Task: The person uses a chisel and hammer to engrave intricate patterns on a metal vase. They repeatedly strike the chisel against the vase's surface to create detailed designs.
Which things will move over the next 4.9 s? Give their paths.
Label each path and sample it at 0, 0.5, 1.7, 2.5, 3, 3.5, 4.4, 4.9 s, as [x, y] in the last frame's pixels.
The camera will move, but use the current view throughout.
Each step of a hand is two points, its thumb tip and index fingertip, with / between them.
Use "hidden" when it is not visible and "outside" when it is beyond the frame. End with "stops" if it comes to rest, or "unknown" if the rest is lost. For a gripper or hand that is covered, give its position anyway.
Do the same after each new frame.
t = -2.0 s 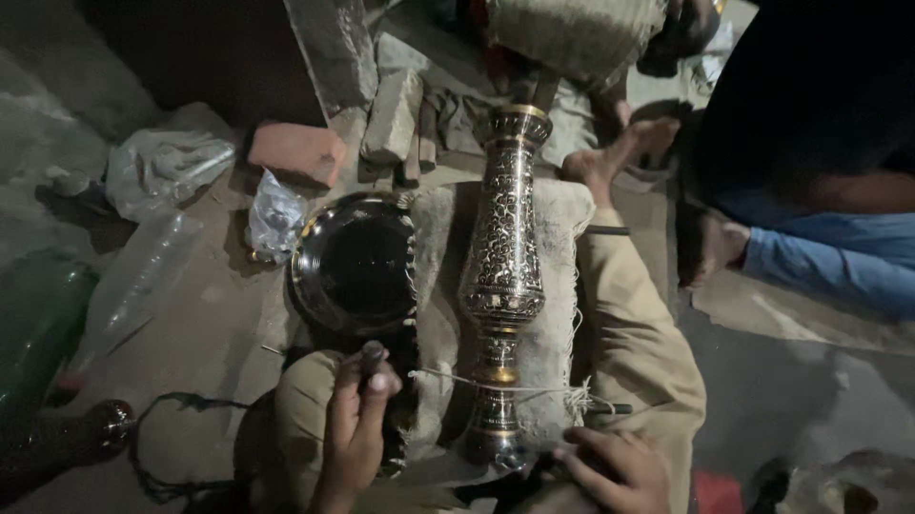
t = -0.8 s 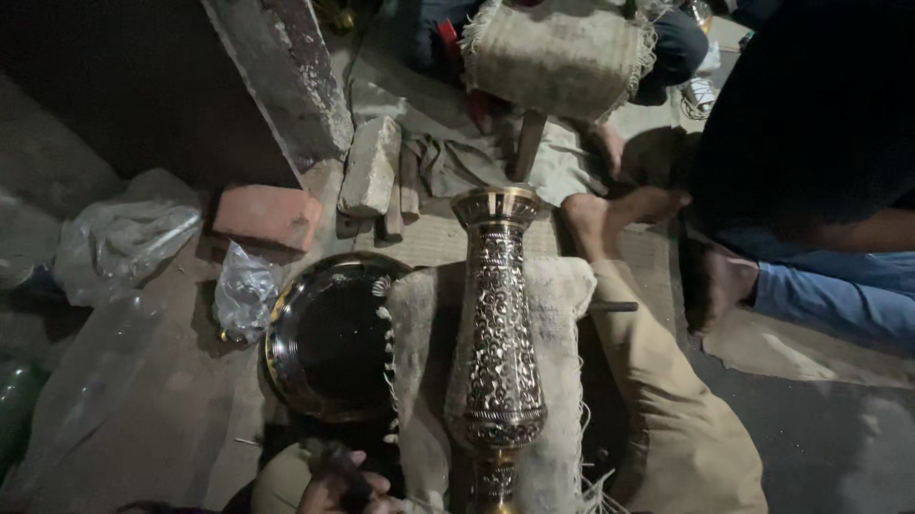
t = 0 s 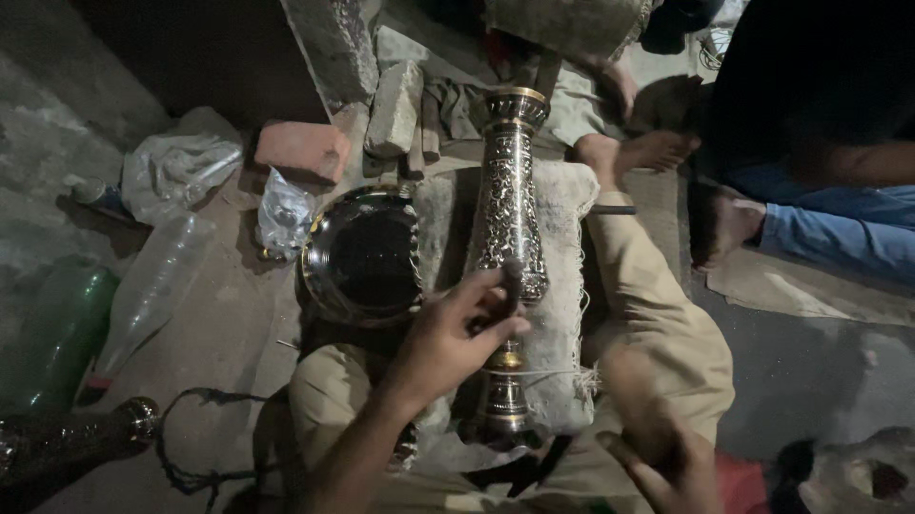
dark-handled chisel: [512, 286] [439, 341] [534, 308] [543, 312] [539, 312] [547, 331] [462, 305] [540, 314]
wooden mallet stick: [639, 403] [572, 467] [716, 311] [668, 339] [768, 370] [677, 376] [613, 436] [744, 352]
left hand: [519, 326]/[509, 280] [485, 358]/[458, 327] [533, 337]/[549, 292] [528, 335]/[551, 294] [525, 339]/[545, 296] [523, 342]/[550, 310] [495, 336]/[482, 303] [533, 342]/[549, 298]
right hand: [607, 443]/[622, 406] [566, 474]/[545, 437] [702, 383]/[725, 319] [725, 393]/[746, 333] [756, 401]/[761, 344] [727, 422]/[747, 380] [618, 456]/[608, 413] [679, 381]/[703, 355]

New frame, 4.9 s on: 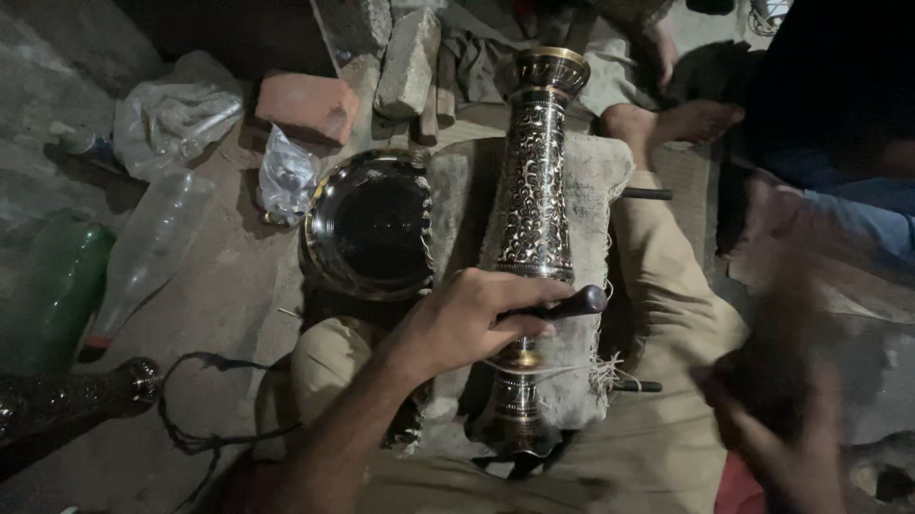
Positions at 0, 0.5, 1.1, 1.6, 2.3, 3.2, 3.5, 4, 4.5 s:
dark-handled chisel: [562, 306] [559, 305] [555, 307] [558, 309] [557, 312] [580, 304] [584, 305] [592, 307] [596, 311]
wooden mallet stick: [779, 357] [764, 328] [681, 333] [764, 363] [707, 373] [675, 340] [751, 345] [709, 353] [700, 355]
left hand: [553, 336]/[573, 288] [549, 335]/[570, 288] [543, 334]/[567, 291] [539, 334]/[570, 290] [541, 336]/[576, 296] [567, 330]/[582, 288] [565, 329]/[582, 289] [563, 331]/[592, 291] [566, 330]/[595, 292]
right hand: [703, 382]/[732, 356] [759, 368]/[765, 321] [746, 393]/[776, 326] [780, 384]/[773, 330] [764, 437]/[783, 366] [709, 389]/[738, 349] [700, 399]/[732, 348] [704, 395]/[734, 361] [714, 409]/[754, 368]

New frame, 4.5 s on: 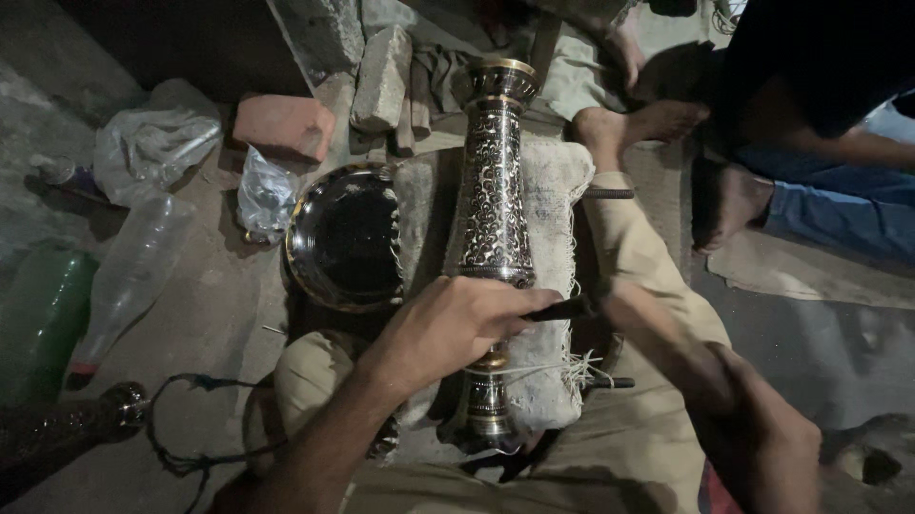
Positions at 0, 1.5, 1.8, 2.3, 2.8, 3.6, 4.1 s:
dark-handled chisel: [558, 310] [438, 364] [477, 302] [516, 294] [518, 279] [519, 281] [512, 289]
wooden mallet stick: [672, 348] [601, 469] [634, 426] [615, 298] [694, 231] [639, 282] [629, 297]
left hand: [530, 329]/[556, 291] [473, 373]/[453, 341] [500, 337]/[500, 297] [514, 324]/[526, 276] [518, 317]/[529, 264] [511, 313]/[527, 266] [511, 318]/[529, 272]
right hand: [688, 401]/[724, 358] [540, 477]/[541, 448] [621, 449]/[638, 395] [656, 367]/[675, 301] [731, 349]/[747, 270] [719, 359]/[740, 289] [727, 373]/[730, 287]

